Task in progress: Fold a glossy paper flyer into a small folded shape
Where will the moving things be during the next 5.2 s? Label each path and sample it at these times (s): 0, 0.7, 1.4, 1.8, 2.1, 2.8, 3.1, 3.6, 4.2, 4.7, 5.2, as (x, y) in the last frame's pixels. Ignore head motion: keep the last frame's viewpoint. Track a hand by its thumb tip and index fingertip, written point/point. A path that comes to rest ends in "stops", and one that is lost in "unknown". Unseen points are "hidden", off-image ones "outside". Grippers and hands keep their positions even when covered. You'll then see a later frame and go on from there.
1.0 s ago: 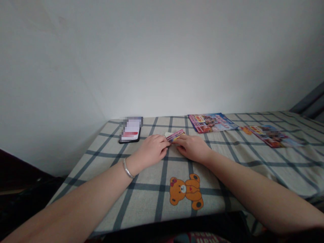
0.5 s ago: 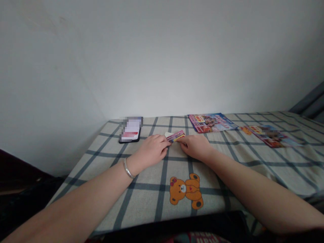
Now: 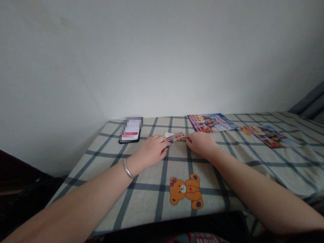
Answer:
left hand: (165, 148)/(171, 145) (167, 150)/(174, 143) (166, 149)/(171, 143) (164, 147)/(163, 148) (162, 147)/(159, 149) (165, 148)/(166, 144) (164, 148)/(163, 146) (163, 146)/(159, 148) (162, 144)/(158, 146) (162, 143)/(162, 138) (161, 143)/(165, 138)
right hand: (186, 138)/(188, 141) (181, 143)/(179, 140) (179, 144)/(175, 143) (180, 145)/(176, 144) (180, 144)/(177, 144) (177, 148)/(172, 143) (178, 146)/(175, 144) (181, 142)/(181, 143) (187, 136)/(191, 140) (184, 139)/(187, 142) (186, 139)/(183, 132)

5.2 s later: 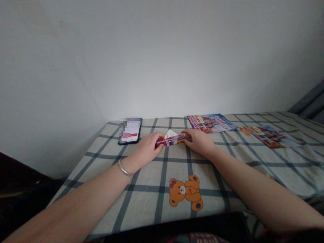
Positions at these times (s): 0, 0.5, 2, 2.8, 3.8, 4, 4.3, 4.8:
left hand: (161, 144)/(164, 139) (166, 151)/(173, 147) (166, 151)/(169, 151) (167, 152)/(169, 151) (169, 152)/(167, 152) (170, 152)/(167, 153) (171, 153)/(169, 154) (170, 156)/(172, 157)
right hand: (185, 139)/(182, 133) (186, 138)/(181, 134) (181, 149)/(178, 146) (176, 150)/(177, 146) (179, 150)/(176, 150) (179, 150)/(178, 150) (176, 150)/(173, 150) (176, 150)/(176, 150)

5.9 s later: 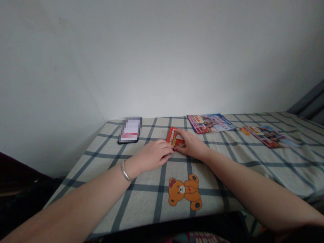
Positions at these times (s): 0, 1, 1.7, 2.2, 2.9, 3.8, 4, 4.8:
folded glossy paper flyer: (174, 138) (174, 138) (174, 138) (172, 139) (169, 142) (171, 146) stops
left hand: (170, 156)/(174, 154) (170, 157)/(174, 154) (170, 156)/(171, 157) (167, 154)/(172, 151) (160, 146)/(170, 143) (164, 152)/(171, 149) (163, 151)/(171, 145) (164, 150)/(169, 141)
right hand: (176, 148)/(174, 131) (180, 146)/(174, 131) (182, 145)/(177, 130) (177, 149)/(175, 138) (179, 146)/(174, 144) (177, 152)/(174, 137) (180, 147)/(177, 131) (179, 152)/(173, 138)

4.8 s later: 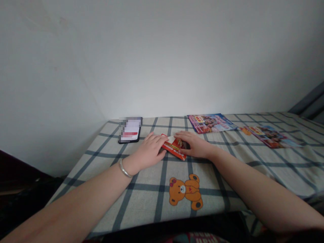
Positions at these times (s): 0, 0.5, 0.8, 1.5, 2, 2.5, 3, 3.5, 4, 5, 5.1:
folded glossy paper flyer: (174, 146) (173, 143) (173, 142) (174, 143) (173, 146) (173, 146) (172, 145) (171, 144) (170, 143) (174, 139) (174, 139)
left hand: (165, 150)/(170, 141) (165, 146)/(165, 144) (165, 146)/(165, 144) (165, 147)/(166, 146) (166, 146)/(165, 141) (167, 148)/(167, 140) (167, 147)/(167, 139) (164, 147)/(165, 140) (163, 144)/(167, 139) (168, 152)/(172, 149) (168, 153)/(172, 149)
right hand: (179, 152)/(174, 138) (181, 141)/(179, 143) (181, 145)/(179, 139) (186, 141)/(181, 142) (183, 144)/(177, 146) (179, 152)/(175, 144) (178, 151)/(174, 142) (178, 151)/(173, 141) (178, 148)/(175, 144) (186, 141)/(179, 137) (187, 142)/(177, 137)

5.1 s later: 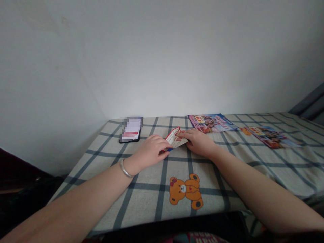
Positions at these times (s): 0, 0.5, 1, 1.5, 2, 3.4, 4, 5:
left hand: (169, 152)/(172, 149) (169, 152)/(168, 153) (171, 154)/(170, 156) (169, 155)/(174, 155) (170, 155)/(174, 155) (171, 158)/(176, 154) (171, 158)/(177, 153) (168, 148)/(170, 148)
right hand: (187, 142)/(177, 137) (177, 151)/(174, 147) (177, 152)/(175, 153) (178, 151)/(178, 151) (177, 149)/(178, 148) (181, 151)/(179, 153) (188, 147)/(185, 150) (186, 149)/(174, 143)

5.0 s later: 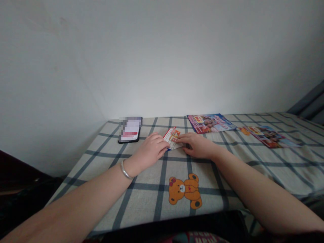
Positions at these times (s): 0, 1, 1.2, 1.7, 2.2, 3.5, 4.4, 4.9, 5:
folded glossy paper flyer: (173, 139) (174, 139) (173, 140) (173, 142) (172, 143) (170, 143) (171, 145) stops
left hand: (167, 148)/(169, 148) (167, 152)/(171, 150) (163, 148)/(170, 145) (161, 146)/(171, 138) (164, 147)/(171, 137) (161, 145)/(171, 144) (165, 149)/(168, 150) stops
right hand: (186, 149)/(174, 143) (181, 149)/(174, 149) (180, 147)/(174, 143) (180, 146)/(175, 136) (180, 146)/(176, 145) (182, 145)/(177, 145) (179, 145)/(176, 145) stops

